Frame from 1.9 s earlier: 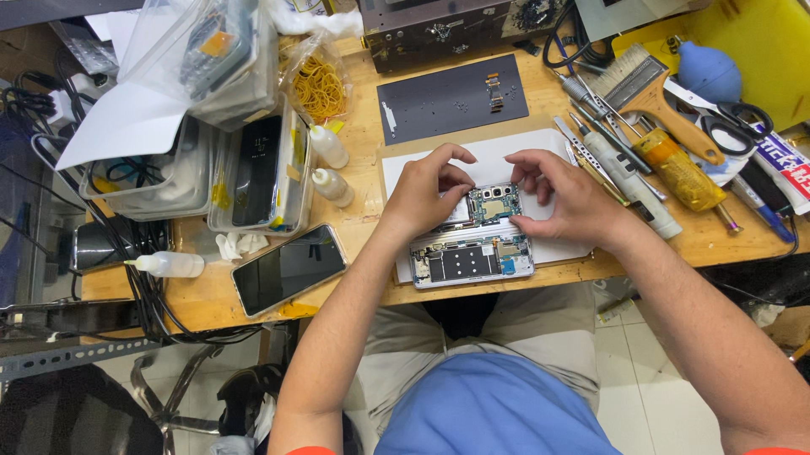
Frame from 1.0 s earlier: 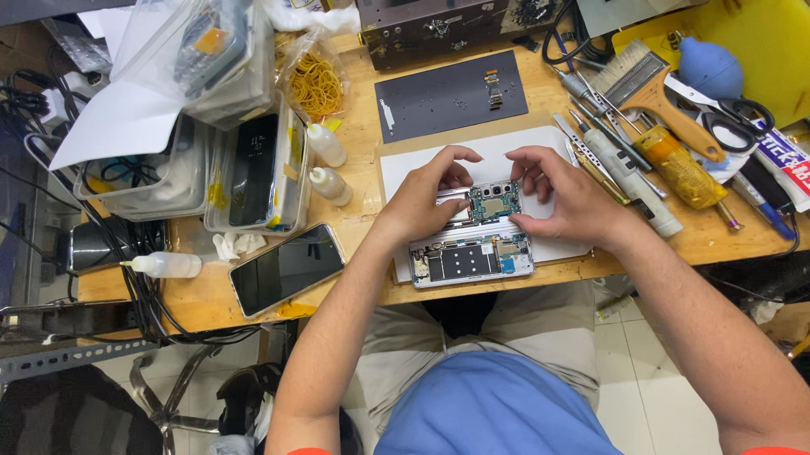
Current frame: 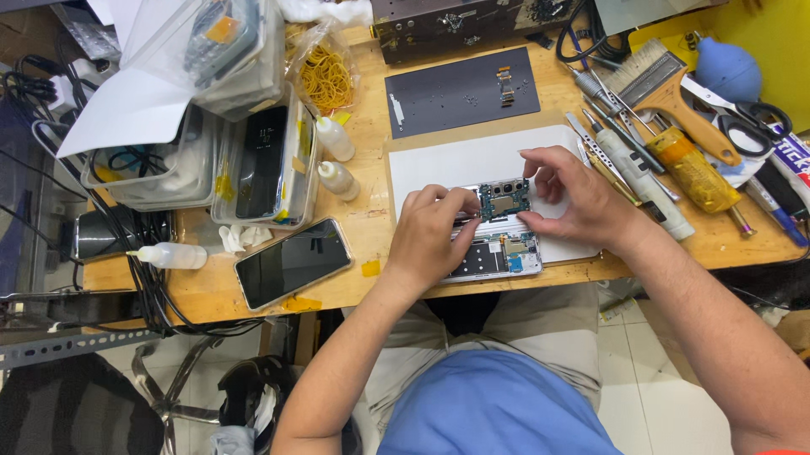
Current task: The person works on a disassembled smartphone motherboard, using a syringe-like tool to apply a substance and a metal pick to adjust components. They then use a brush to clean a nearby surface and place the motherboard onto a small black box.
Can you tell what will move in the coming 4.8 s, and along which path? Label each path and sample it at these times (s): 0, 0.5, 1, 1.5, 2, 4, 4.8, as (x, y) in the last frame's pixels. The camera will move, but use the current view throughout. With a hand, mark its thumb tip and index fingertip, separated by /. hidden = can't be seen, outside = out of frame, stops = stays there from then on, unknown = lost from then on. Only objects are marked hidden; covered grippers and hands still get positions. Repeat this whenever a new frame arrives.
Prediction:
green phone motherboard: (504, 200) (505, 200) (504, 202) (509, 201) (529, 189) hidden hidden
opened silver foldable phone chassis: (486, 240) (486, 240) (486, 240) (486, 240) (486, 240) (486, 240) (478, 214)
left hand: (470, 222)/(475, 208) (471, 223)/(476, 196) (472, 222)/(479, 182) (412, 192)/(422, 169) (384, 200)/(380, 190) (419, 213)/(413, 200) (444, 283)/(427, 186)
right hand: (525, 213)/(523, 151) (528, 215)/(525, 156) (528, 217)/(525, 160) (529, 211)/(532, 172) (550, 204)/(567, 150) unknown

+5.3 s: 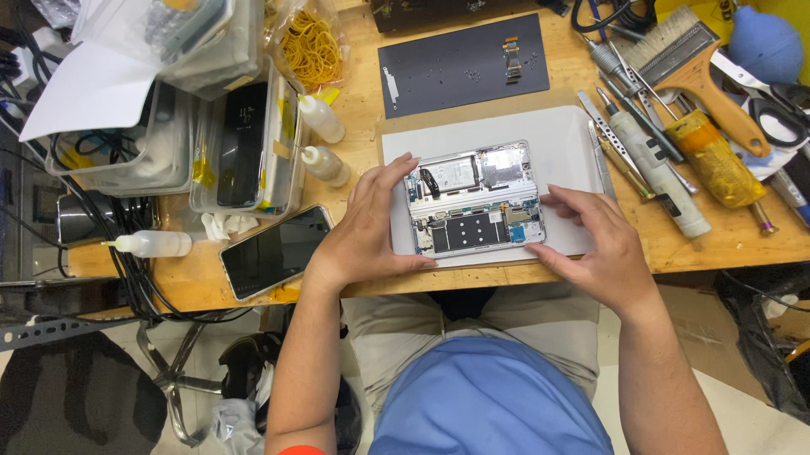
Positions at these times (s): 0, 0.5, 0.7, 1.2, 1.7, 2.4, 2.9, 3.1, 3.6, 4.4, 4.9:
opened silver foldable phone chassis: (475, 200) (473, 200) (472, 201) (471, 201) (472, 200) (474, 197) (474, 198) (474, 198) (475, 198) (477, 199) (487, 181)
left hand: (434, 268)/(417, 161) (429, 267)/(411, 157) (428, 268)/(407, 159) (431, 270)/(406, 157) (433, 269)/(407, 157) (435, 268)/(409, 157) (434, 268)/(409, 157) (435, 269)/(410, 157) (436, 268)/(414, 158) (454, 262)/(426, 206) (475, 250)/(417, 214)
right hand: (529, 245)/(550, 189) (532, 244)/(545, 192) (531, 245)/(545, 196) (530, 244)/(547, 196) (531, 242)/(548, 196) (531, 241)/(548, 195) (531, 241)/(549, 195) (530, 241)/(548, 195) (530, 242)/(547, 195) (532, 242)/(548, 189) (549, 253)/(555, 197)

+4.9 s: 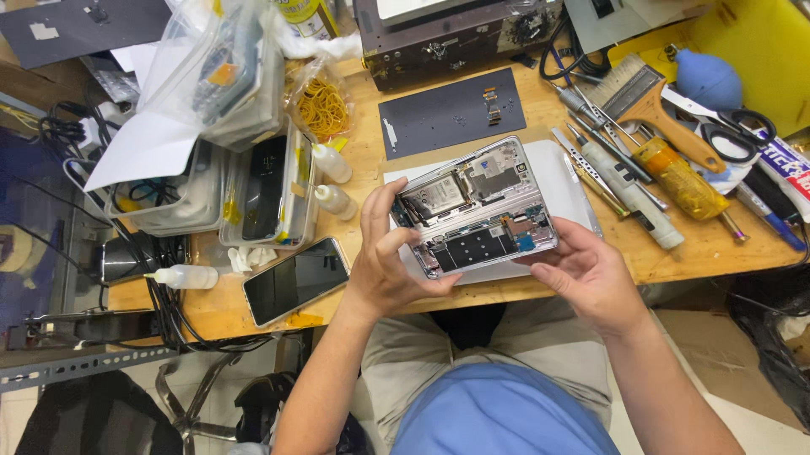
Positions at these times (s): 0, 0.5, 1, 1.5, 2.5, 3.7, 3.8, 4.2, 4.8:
opened silver foldable phone chassis: (475, 209) (495, 190) outside outside (470, 207) stops
wooden-handled paint brush: (648, 106) (648, 106) (648, 106) (648, 106) (651, 113) outside outside outside outside
left hand: (467, 268)/(412, 235) (477, 264)/(412, 163) (415, 125)/(422, 103) (380, 55)/(428, 43) (423, 234)/(436, 240) outside outside outside (376, 0)/outside
right hand: (537, 270)/(538, 220) (525, 231)/(528, 210) (517, 16)/outside (521, 14)/outside (673, 144)/(691, 146) outside outside outside outside

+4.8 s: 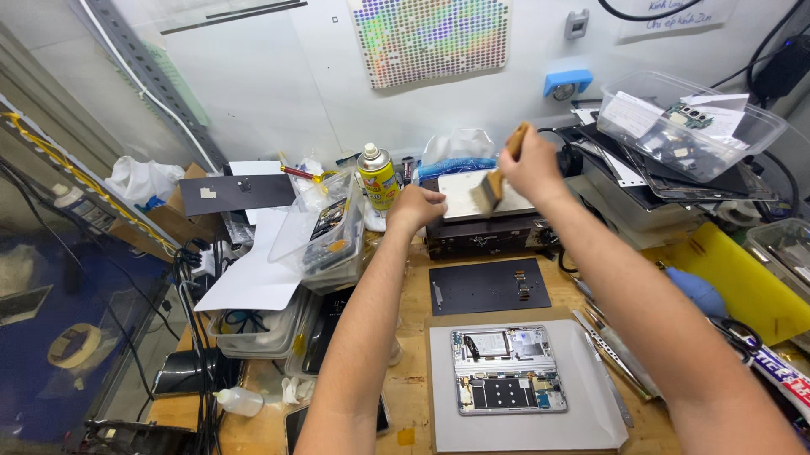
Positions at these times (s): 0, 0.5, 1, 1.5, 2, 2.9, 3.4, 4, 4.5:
wooden-handled paint brush: (499, 173) (507, 118) (529, 146) (502, 161) (534, 147) (427, 156) (451, 152) (434, 132) (416, 134)
left hand: (444, 207)/(444, 198) (447, 205)/(443, 198) (448, 204)/(444, 197) (449, 205)/(443, 197) (446, 160)/(443, 170) (436, 165)/(430, 163) (458, 151)/(454, 151) (439, 153)/(437, 145) (429, 150)/(419, 148)
right hand: (502, 154)/(506, 147) (499, 124)/(505, 117) (530, 124)/(533, 116) (508, 143)/(513, 133) (534, 136)/(537, 122) (521, 198)/(523, 204) stops

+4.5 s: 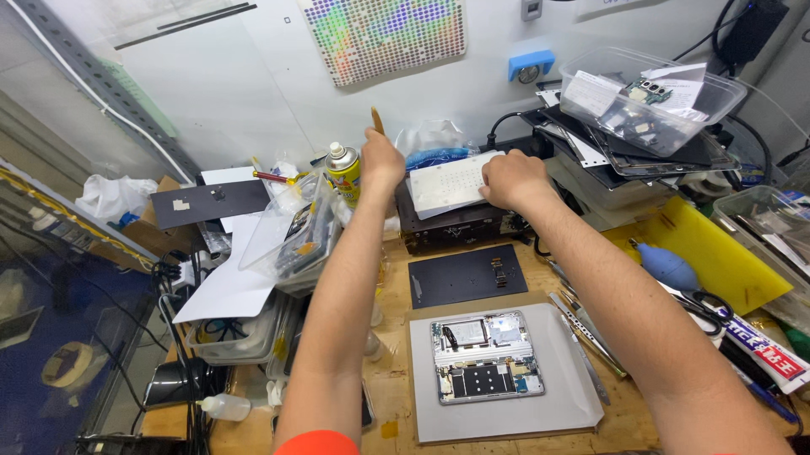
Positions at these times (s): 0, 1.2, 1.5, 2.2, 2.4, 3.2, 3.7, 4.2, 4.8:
opened silver foldable phone chassis: (486, 358) (486, 358) (486, 358) (486, 358) (486, 358) (486, 358) (484, 355) (484, 344) (476, 215)
wooden-handled paint brush: (378, 131) (635, 306) (643, 308) (640, 301) stops
left hand: (394, 147)/(386, 145) (450, 231)/(442, 205) (423, 208)/(422, 217) (411, 200)/(400, 192) (410, 196)/(406, 195) (418, 210)/(405, 193) (458, 422)/(444, 311) (457, 415)/(437, 311) (440, 269)/(440, 187)
right hand: (485, 190)/(490, 192) (633, 301)/(614, 291) (654, 320)/(618, 301) (553, 271)/(538, 247) (515, 220)/(520, 189) (502, 209)/(514, 179) (539, 353)/(537, 352) (531, 340)/(524, 337) (485, 248)/(484, 229)

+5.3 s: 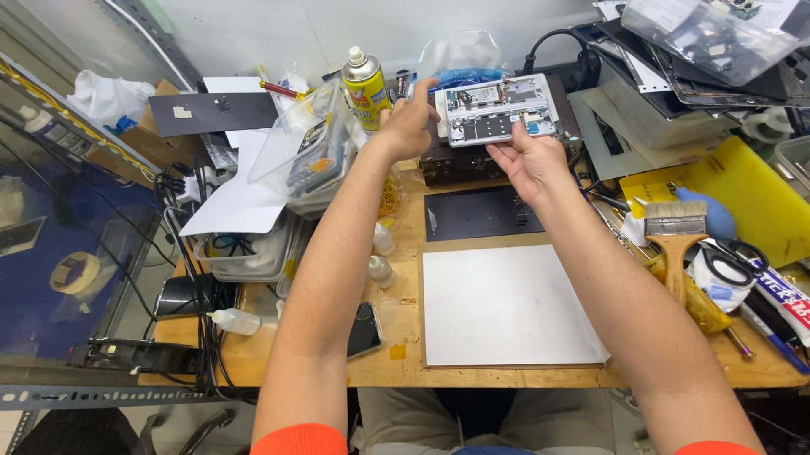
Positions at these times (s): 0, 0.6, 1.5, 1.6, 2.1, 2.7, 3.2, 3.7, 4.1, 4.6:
opened silver foldable phone chassis: (501, 110) (497, 114) (486, 65) (492, 73) (498, 100) (500, 108) (507, 112) (514, 112) (502, 113) (499, 118)
left hand: (411, 136)/(440, 85) (416, 140)/(440, 84) (509, 159)/(479, 36) (511, 171)/(488, 54) (511, 189)/(497, 89) (516, 185)/(498, 90) (521, 181)/(503, 74) (420, 121)/(428, 87) (423, 135)/(427, 93) (420, 136)/(425, 93)
right hand: (514, 124)/(513, 117) (509, 129)/(501, 139) (496, 123)/(501, 130) (504, 128)/(507, 147) (505, 146)/(512, 159) (510, 142)/(517, 156) (516, 137)/(522, 153) (526, 131)/(523, 136) (514, 131)/(511, 136) (511, 135)/(508, 142)

